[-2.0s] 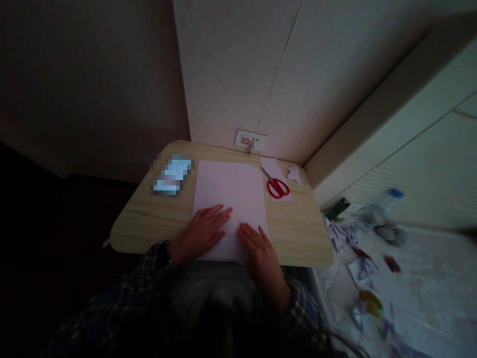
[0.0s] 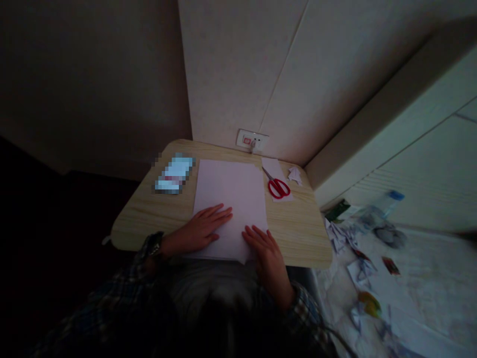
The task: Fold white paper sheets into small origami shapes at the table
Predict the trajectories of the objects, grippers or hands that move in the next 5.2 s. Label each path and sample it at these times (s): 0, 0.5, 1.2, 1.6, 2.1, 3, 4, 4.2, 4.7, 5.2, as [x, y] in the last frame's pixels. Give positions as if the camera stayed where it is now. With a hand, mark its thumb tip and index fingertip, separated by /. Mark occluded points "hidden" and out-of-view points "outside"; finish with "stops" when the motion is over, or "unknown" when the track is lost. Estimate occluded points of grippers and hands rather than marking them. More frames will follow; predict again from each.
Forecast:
small folded white paper: [237, 235] [234, 208] [228, 191] [228, 191] [229, 190] [228, 191] [230, 190] stops
left hand: [220, 235]/[232, 216] [222, 210]/[232, 198] [214, 201]/[224, 195] [210, 199]/[220, 196] [210, 201]/[221, 199] [206, 210]/[218, 203] [203, 211]/[215, 204] [203, 210]/[214, 202] stops
right hand: [261, 256]/[240, 234] [253, 231]/[236, 209] [236, 210]/[225, 196] [236, 210]/[224, 199] [250, 209]/[232, 195] [242, 210]/[225, 198] [239, 211]/[224, 198] [232, 212]/[215, 198] [236, 211]/[220, 198] [259, 201]/[251, 190]

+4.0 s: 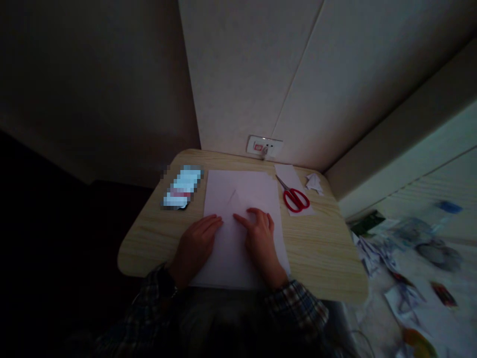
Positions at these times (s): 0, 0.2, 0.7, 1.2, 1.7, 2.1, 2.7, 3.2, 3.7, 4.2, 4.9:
small folded white paper: [239, 206] [240, 205] [240, 205] [242, 208] [244, 215] [245, 215] [252, 230] [252, 230] [251, 236] [253, 232] [253, 237]
left hand: [210, 232]/[223, 223] [211, 231]/[223, 221] [211, 230]/[223, 223] [214, 229]/[225, 219] [230, 230]/[232, 214] [236, 233]/[236, 213] [245, 253]/[244, 229] [245, 262]/[252, 240] [242, 246]/[246, 230] [237, 231]/[230, 221] [238, 226]/[231, 225]
right hand: [250, 230]/[233, 214] [242, 232]/[223, 216] [247, 231]/[229, 215] [273, 217]/[263, 204] [257, 225]/[261, 208] [254, 244]/[253, 215] [260, 251]/[263, 219] [262, 257]/[263, 223] [262, 256]/[259, 224] [272, 231]/[270, 235] [267, 236]/[265, 233]

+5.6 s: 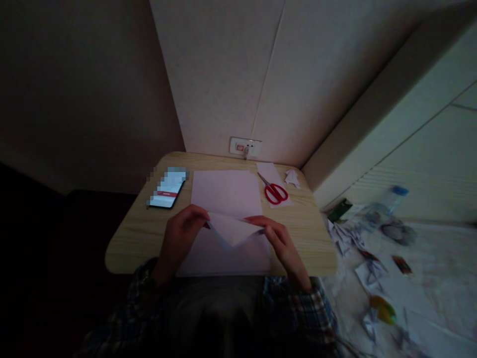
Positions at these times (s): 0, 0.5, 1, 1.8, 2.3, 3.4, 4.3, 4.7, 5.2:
small folded white paper: [233, 231] [240, 254] [241, 248] [250, 253] [262, 210] [287, 210] [283, 215] [282, 218] [263, 215]
left hand: [206, 216]/[207, 220] [211, 230]/[221, 238] [223, 234]/[230, 218] [234, 245]/[234, 239] [234, 198]/[232, 201] [244, 199]/[234, 191] [239, 205]/[236, 205] [239, 208]/[232, 213] [234, 206]/[225, 212]
right hand: [264, 225]/[247, 226] [242, 246]/[248, 217] [239, 247]/[240, 252] [247, 252]/[248, 233] [251, 207]/[263, 192] [252, 213]/[279, 190] [254, 211]/[258, 205] [252, 214]/[256, 208] [259, 215]/[262, 205]

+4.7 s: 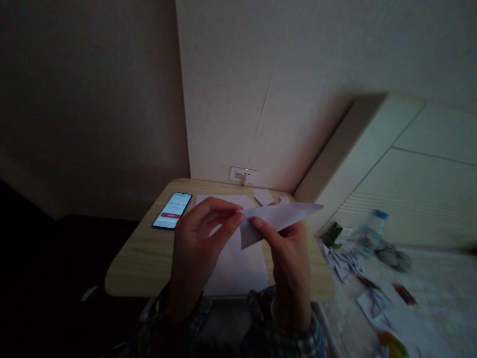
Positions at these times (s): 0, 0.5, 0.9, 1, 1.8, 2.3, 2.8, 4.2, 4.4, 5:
small folded white paper: [270, 219] [258, 219] [255, 222] [254, 225] [244, 235] [245, 218] [245, 216] [247, 210] [248, 210] [233, 212]
left hand: [243, 212]/[239, 213] [239, 212]/[234, 216] [235, 211]/[231, 216] [236, 212]/[232, 219] [230, 215]/[226, 220] [225, 207]/[218, 212] [230, 212]/[226, 214] [231, 222]/[228, 215] [231, 222]/[228, 215] [234, 212]/[230, 214]
right hand: [251, 218]/[253, 215] [255, 219]/[257, 213] [266, 217]/[270, 222] [265, 217]/[268, 212] [280, 211]/[274, 233] [260, 212]/[263, 225] [251, 217]/[252, 219] [253, 213]/[256, 228] [255, 213]/[258, 228] [239, 219]/[240, 229]

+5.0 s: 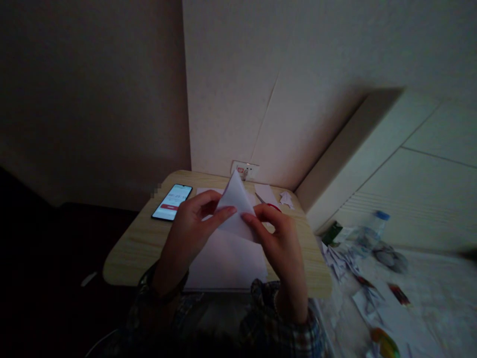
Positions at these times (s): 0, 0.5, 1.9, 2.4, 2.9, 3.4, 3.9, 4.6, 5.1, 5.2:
small folded white paper: [236, 206] [233, 206] [235, 221] [233, 220] [230, 217] [226, 217] [224, 213] [250, 228] stops
left hand: [238, 206]/[233, 209] [235, 205]/[230, 203] [234, 203]/[232, 202] [246, 213]/[241, 212] [242, 211]/[233, 206] [234, 206]/[222, 201] [221, 194]/[206, 182] [248, 222]/[250, 226] [250, 215]/[253, 222] [250, 215]/[252, 224]
right hand: [243, 214]/[243, 224] [249, 213]/[254, 229] [251, 216]/[253, 226] [252, 218]/[254, 231] [249, 216]/[248, 224] [254, 216]/[255, 226] [268, 209]/[268, 217] [271, 209]/[270, 216] [261, 211]/[265, 224] [262, 211]/[267, 224]

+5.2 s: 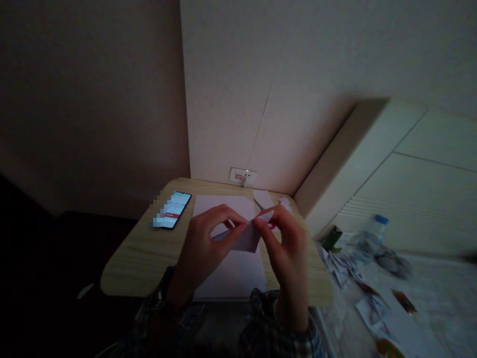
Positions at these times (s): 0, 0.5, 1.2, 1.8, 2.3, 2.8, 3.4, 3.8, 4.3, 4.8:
small folded white paper: [246, 235] [267, 226] [254, 219] [222, 220] [225, 228] [231, 243] [232, 242] [229, 234] [226, 231] [227, 236]
left hand: [245, 222]/[247, 231] [232, 221]/[239, 226] [218, 206]/[225, 208] [224, 218]/[230, 221] [212, 206]/[208, 178] [208, 216]/[219, 211] [207, 209]/[216, 208] [203, 200]/[212, 203] [204, 198]/[209, 199] [202, 202]/[208, 202]
right hand: [256, 218]/[261, 231] [288, 214]/[286, 223] [272, 224]/[264, 225] [253, 219]/[250, 215] [249, 224]/[249, 232] [249, 225]/[249, 234] [253, 224]/[251, 233] [254, 222]/[254, 237] [251, 222]/[248, 231] [251, 224]/[248, 233]

